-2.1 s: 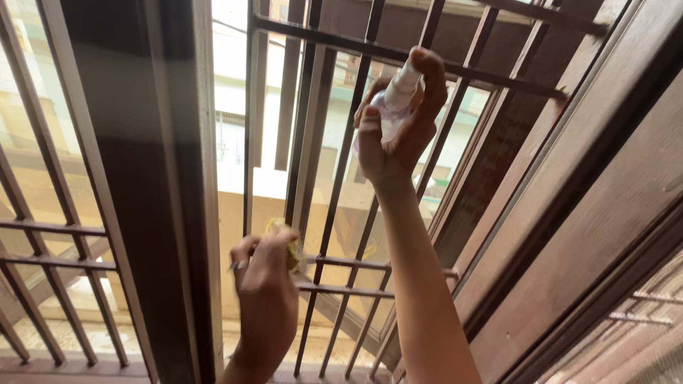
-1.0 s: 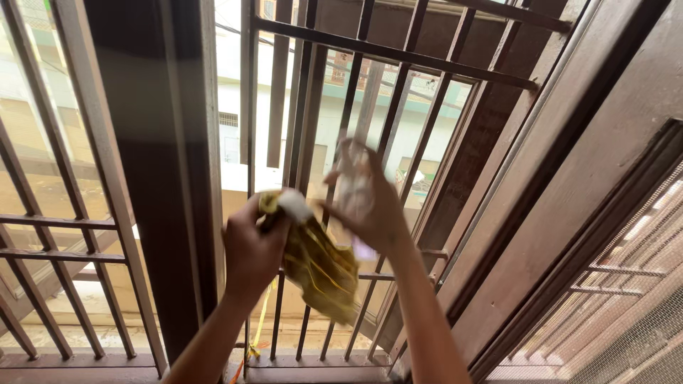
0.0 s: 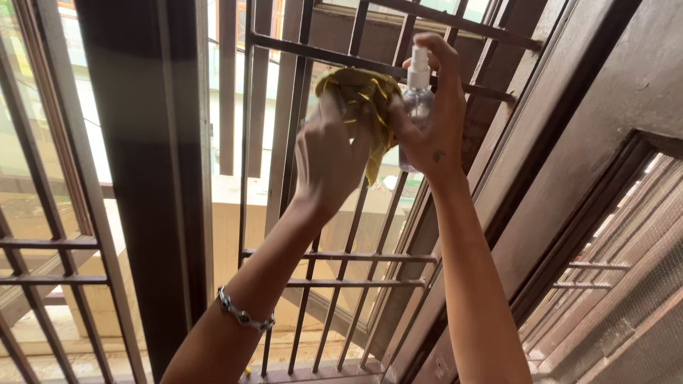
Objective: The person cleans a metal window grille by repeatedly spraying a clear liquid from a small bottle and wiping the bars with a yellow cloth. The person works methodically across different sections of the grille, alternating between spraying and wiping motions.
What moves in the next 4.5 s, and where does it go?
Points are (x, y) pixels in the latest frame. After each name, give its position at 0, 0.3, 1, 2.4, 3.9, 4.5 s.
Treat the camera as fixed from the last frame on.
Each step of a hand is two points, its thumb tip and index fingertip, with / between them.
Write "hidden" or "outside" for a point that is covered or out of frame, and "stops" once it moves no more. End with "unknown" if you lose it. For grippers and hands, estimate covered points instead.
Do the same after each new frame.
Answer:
small clear spray bottle: (416, 107) (437, 107) (427, 118) (427, 126) (466, 121) (462, 123)
yellow cloth: (363, 112) (368, 132) (364, 117) (341, 252) (375, 240) (387, 193)
left hand: (361, 105)/(338, 89) (357, 105)/(337, 94) (354, 102)/(349, 106) (348, 264)/(340, 252) (368, 220)/(367, 222) (370, 165)/(374, 172)
right hand: (404, 96)/(429, 47) (426, 99)/(466, 31) (411, 112)/(451, 56) (412, 120)/(451, 60) (453, 112)/(496, 70) (446, 119)/(478, 67)

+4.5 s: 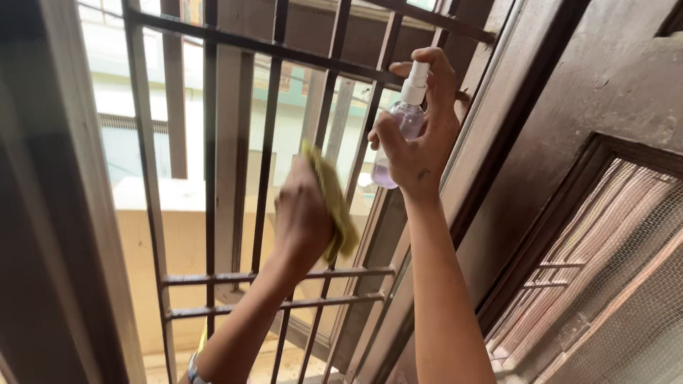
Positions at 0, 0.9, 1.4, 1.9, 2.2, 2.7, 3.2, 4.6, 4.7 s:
small clear spray bottle: (403, 124) (406, 130) (433, 143) (434, 145) (431, 143) (438, 140) (422, 146) (422, 159) (421, 158)
yellow cloth: (333, 203) (318, 260) (307, 269) (339, 279) (350, 241) (381, 132) (360, 236) (383, 152) (372, 209)
left hand: (312, 172)/(319, 179) (312, 238)/(301, 240) (333, 265)/(332, 245) (336, 276)/(331, 267) (340, 206)/(341, 200) (379, 119)/(358, 90) (354, 220)/(347, 205) (377, 128)/(371, 136) (361, 166)/(357, 173)
right hand: (387, 120)/(415, 58) (387, 117)/(404, 66) (424, 132)/(438, 80) (424, 136)/(443, 83) (421, 134)/(443, 80) (421, 127)/(449, 78) (411, 140)/(432, 78) (409, 150)/(417, 104) (413, 156)/(421, 99)

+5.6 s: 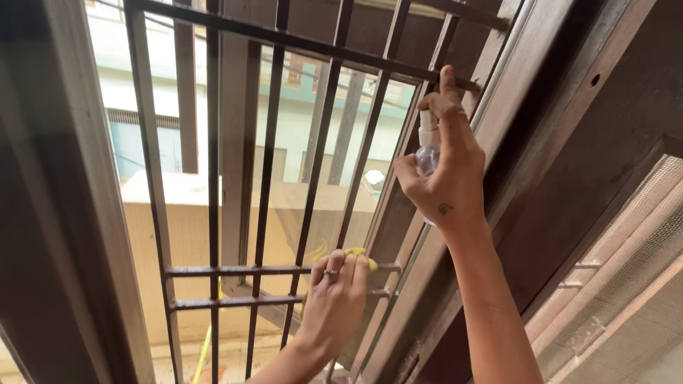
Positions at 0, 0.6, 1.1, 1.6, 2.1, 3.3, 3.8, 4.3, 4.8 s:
small clear spray bottle: (428, 162) (422, 165) (455, 168) (451, 163) (438, 175) (437, 180) (482, 175) (496, 180) (484, 183)
yellow cloth: (350, 259) (353, 263) (422, 109) (378, 184) (400, 141) (376, 258) (400, 168) (397, 227) (430, 112)
left hand: (352, 287)/(359, 265) (345, 290)/(359, 264) (420, 142)/(419, 122) (406, 195)/(389, 177) (403, 161)/(393, 139) (381, 289)/(389, 268) (417, 191)/(403, 158) (411, 242)/(400, 207) (476, 161)/(439, 105)
right hand: (414, 159)/(429, 101) (414, 158)/(417, 112) (433, 149)/(474, 109) (425, 154)/(453, 98) (421, 166)/(439, 113) (418, 176)/(431, 129) (465, 144)/(501, 119) (465, 150)/(485, 140) (458, 154)/(472, 149)

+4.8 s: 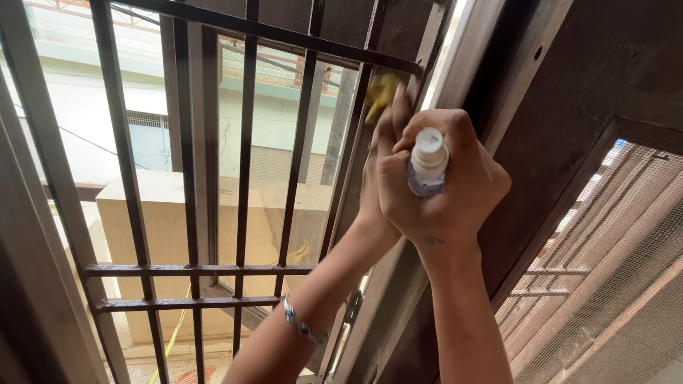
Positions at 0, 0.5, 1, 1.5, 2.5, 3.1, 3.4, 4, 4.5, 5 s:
small clear spray bottle: (427, 173) (414, 170) (415, 169) (408, 163) (386, 161) (388, 166) (381, 170) (346, 258) (344, 278) (345, 274)
yellow cloth: (382, 96) (359, 165) (347, 216) (340, 255) (394, 246) (391, 240) (356, 285) (351, 349) (324, 359) (333, 377)
left hand: (433, 151)/(393, 88) (409, 196)/(392, 171) (375, 234)/(369, 198) (343, 297)/(350, 251) (383, 282)/(387, 242) (380, 266)/(380, 257) (355, 314)/(358, 294) (346, 365)/(348, 346) (335, 381)/(335, 362) outside/(346, 380)
right hand: (397, 139)/(412, 133) (388, 146)/(402, 143) (388, 147)/(403, 147) (384, 149)/(398, 148) (371, 167)/(376, 161) (370, 170)/(381, 169) (367, 177)/(372, 168) (338, 260)/(340, 256) (332, 277)/(338, 276) (329, 271)/(338, 274)

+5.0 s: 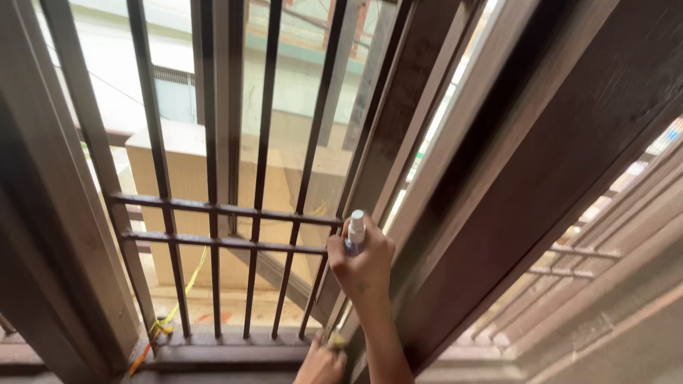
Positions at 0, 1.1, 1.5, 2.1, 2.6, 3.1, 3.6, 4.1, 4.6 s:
small clear spray bottle: (355, 240) (353, 227) (370, 238) (267, 180) (291, 200) (210, 32) (205, 51) (207, 62) (210, 56)
yellow cloth: (336, 342) (162, 208) (324, 225) (168, 202) (208, 215) outside (126, 97) (174, 150) outside
left hand: (347, 353)/(348, 347) (147, 229)/(139, 219) (335, 254)/(341, 248) (177, 237)/(180, 216) (197, 238)/(194, 216) outside (133, 88)/(87, 42) (159, 146)/(154, 141) (6, 1)/outside
right hand: (340, 236)/(348, 240) (341, 203)/(344, 202) (355, 216)/(362, 211) (249, 177)/(251, 170) (276, 183)/(279, 173) (181, 4)/outside (169, 24)/(175, 8) (174, 38)/(180, 26) (176, 35)/(181, 27)

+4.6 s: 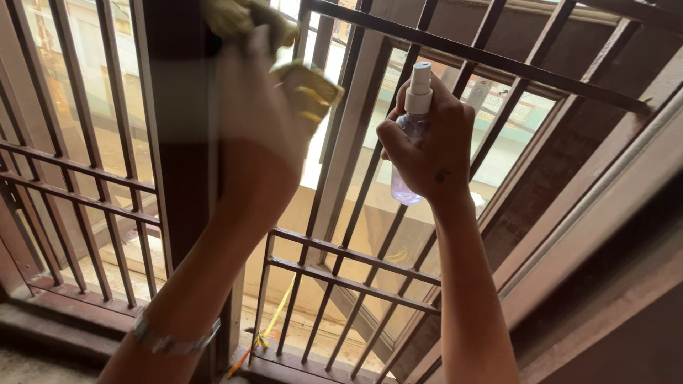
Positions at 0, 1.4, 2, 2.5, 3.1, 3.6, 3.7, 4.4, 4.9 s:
small clear spray bottle: (412, 133) (404, 145) (315, 169) (318, 176) (311, 195) (305, 232) (306, 229) (303, 229) (368, 232)
yellow cloth: (288, 69) (247, 241) (276, 160) (267, 121) (248, 264) (239, 332) (240, 332) (245, 331) (264, 296)
left hand: (295, 92)/(259, 49) (256, 256)/(256, 230) (255, 196)/(251, 180) (237, 129)/(236, 118) (245, 277)/(241, 269) (238, 344)/(233, 326) (238, 338)/(236, 318) (243, 364)/(243, 345) (259, 251)/(265, 243)
right hand: (392, 117)/(396, 111) (382, 131)/(390, 119) (291, 161)/(291, 95) (295, 168)/(288, 130) (296, 193)/(291, 171) (288, 229)/(284, 202) (288, 228)/(285, 201) (287, 228)/(285, 205) (355, 222)/(353, 201)

